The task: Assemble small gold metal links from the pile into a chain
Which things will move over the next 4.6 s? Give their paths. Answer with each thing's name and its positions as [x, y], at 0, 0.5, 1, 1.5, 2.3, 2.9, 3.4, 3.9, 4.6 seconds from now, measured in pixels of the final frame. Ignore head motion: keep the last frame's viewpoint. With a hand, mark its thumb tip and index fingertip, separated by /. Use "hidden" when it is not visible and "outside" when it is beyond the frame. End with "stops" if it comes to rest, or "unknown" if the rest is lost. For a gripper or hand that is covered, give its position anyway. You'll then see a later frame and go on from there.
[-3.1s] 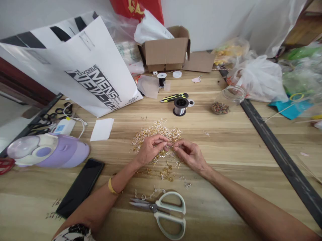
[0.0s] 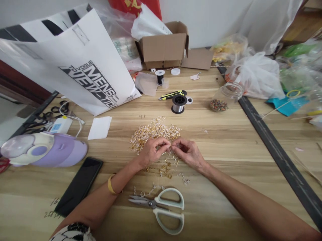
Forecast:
left hand: [171, 146]/[171, 149] [171, 148]/[169, 153] [170, 147]/[169, 151] [170, 147]/[168, 150] [159, 139]/[160, 137] [159, 138]/[158, 139] [157, 138]/[160, 137] [156, 138]/[160, 137] [157, 139]/[161, 139]
right hand: [172, 148]/[172, 151] [178, 141]/[176, 147] [172, 149]/[172, 146] [172, 149]/[172, 150] [175, 142]/[176, 145] stops

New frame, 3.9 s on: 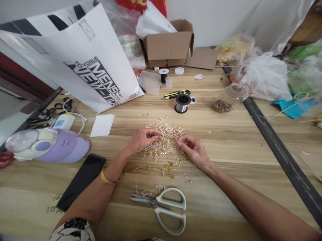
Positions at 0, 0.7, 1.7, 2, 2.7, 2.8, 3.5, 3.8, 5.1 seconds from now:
left hand: [159, 137]/[163, 136] [160, 138]/[164, 138] [165, 146]/[163, 148] [164, 144]/[163, 147] [164, 138]/[160, 139] [164, 139]/[161, 138] [164, 138]/[161, 138] [165, 141]/[164, 142] [167, 143]/[167, 143]

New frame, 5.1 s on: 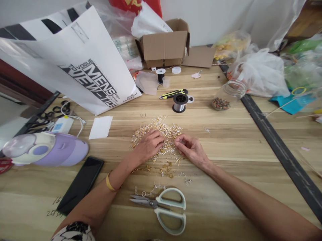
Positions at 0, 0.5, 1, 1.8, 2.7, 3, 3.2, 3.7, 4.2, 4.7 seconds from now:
small gold metal link: hidden hidden [156, 133] [163, 139] [170, 142] [170, 144] stops
left hand: [165, 143]/[166, 143] [158, 134]/[159, 136] [157, 133]/[157, 135] [165, 139]/[163, 140] [170, 144]/[171, 146] [170, 145]/[171, 147] [171, 147]/[172, 148] [169, 148]/[170, 150] stops

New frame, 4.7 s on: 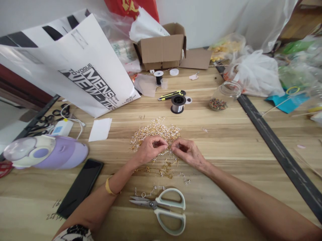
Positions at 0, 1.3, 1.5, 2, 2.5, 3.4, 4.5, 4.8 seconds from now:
left hand: [168, 146]/[167, 149] [168, 147]/[170, 147] [168, 146]/[170, 146] [169, 147]/[171, 146] [168, 147]/[171, 146] [168, 147]/[171, 146] [170, 151]/[174, 140] [170, 152]/[175, 141]

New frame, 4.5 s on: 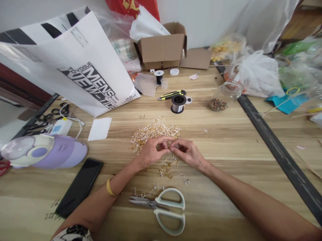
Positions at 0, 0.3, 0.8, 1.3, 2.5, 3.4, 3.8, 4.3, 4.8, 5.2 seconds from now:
small gold link chain: [169, 148] [170, 148] [172, 150] [174, 150] [174, 154] [172, 151] [172, 149] [170, 149] [171, 150] [173, 151]
left hand: [170, 151]/[174, 140] [170, 152]/[175, 141] [171, 153]/[174, 153] [175, 157]/[177, 159] [172, 150]/[174, 157] [168, 146]/[172, 152] [168, 146]/[172, 150] [168, 146]/[173, 148] [173, 151]/[176, 156] [172, 153]/[175, 158]
right hand: [171, 150]/[171, 151] [172, 150]/[173, 152] [177, 143]/[177, 146] [176, 145]/[175, 147] [190, 149]/[187, 150] [190, 153]/[190, 156] [188, 156]/[190, 158] [185, 152]/[184, 155] [173, 146]/[173, 146] [182, 139]/[180, 140]

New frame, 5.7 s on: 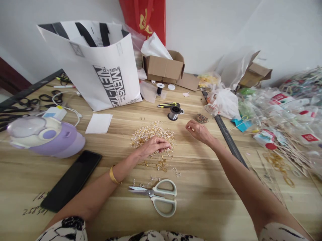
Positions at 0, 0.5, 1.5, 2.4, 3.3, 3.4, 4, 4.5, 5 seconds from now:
right hand: [189, 128]/[187, 130] [171, 142]/[167, 142] [171, 142]/[168, 143] [171, 144]/[168, 145] [172, 141]/[172, 143] [173, 139]/[172, 142] [175, 134]/[175, 137] [170, 140]/[171, 144] [169, 141]/[169, 144]

